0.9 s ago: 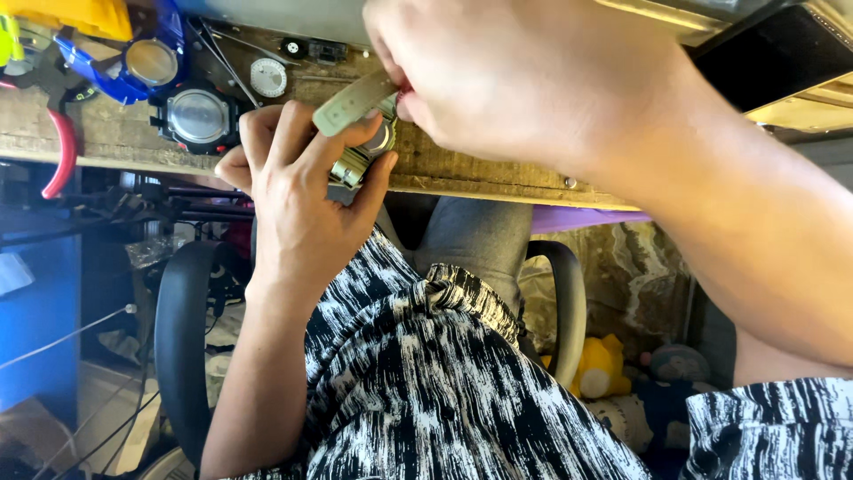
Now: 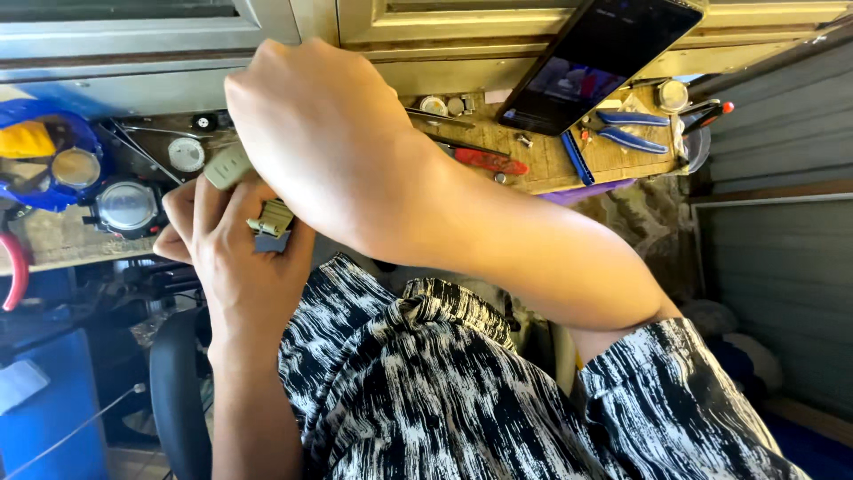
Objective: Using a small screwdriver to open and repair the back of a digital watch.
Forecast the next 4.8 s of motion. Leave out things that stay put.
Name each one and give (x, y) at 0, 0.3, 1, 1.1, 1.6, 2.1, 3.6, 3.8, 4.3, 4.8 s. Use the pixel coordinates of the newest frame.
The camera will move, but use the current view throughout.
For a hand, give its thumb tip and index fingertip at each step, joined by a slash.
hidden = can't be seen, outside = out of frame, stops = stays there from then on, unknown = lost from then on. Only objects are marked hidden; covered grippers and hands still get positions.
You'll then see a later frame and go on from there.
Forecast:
olive-green digital watch: (264, 197) (265, 199) (271, 200) (273, 194) (281, 181) (286, 175) (269, 173) stops
small red screwdriver: hidden hidden hidden hidden (391, 169) (383, 152) (351, 164) (347, 167) stops
left hand: (299, 204)/(283, 196) (299, 212)/(281, 187) (300, 210)/(274, 211) (309, 202)/(283, 191) (325, 189)/(276, 174) (291, 242)/(272, 183) (304, 212)/(275, 193) (304, 211)/(277, 197) stops
right hand: (297, 121)/(293, 149) (249, 146)/(293, 170) (309, 147)/(318, 185) (332, 144)/(348, 189) (391, 180)/(363, 141) (392, 169)/(377, 143) (332, 171)/(333, 161) (339, 172)/(334, 161) (335, 175)/(338, 162) (341, 166)/(339, 146)

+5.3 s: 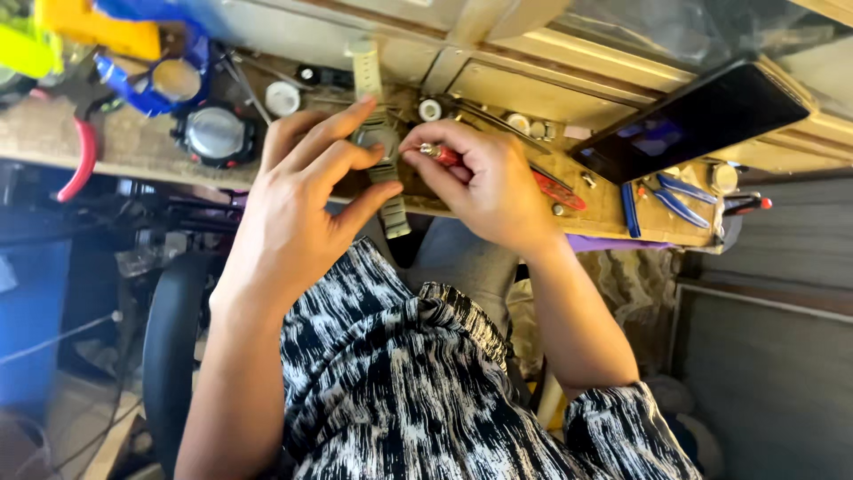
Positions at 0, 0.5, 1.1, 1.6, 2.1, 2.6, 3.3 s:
small red screwdriver: (444, 155) (431, 154) (439, 146) (438, 141) (441, 141) (441, 140) (614, 223)
right hand: (408, 158)/(405, 152) (398, 159)/(392, 154) (397, 159)/(394, 154) (394, 158)/(393, 154) (392, 157)/(390, 155) (393, 155)/(392, 157) (604, 175)/(609, 147)

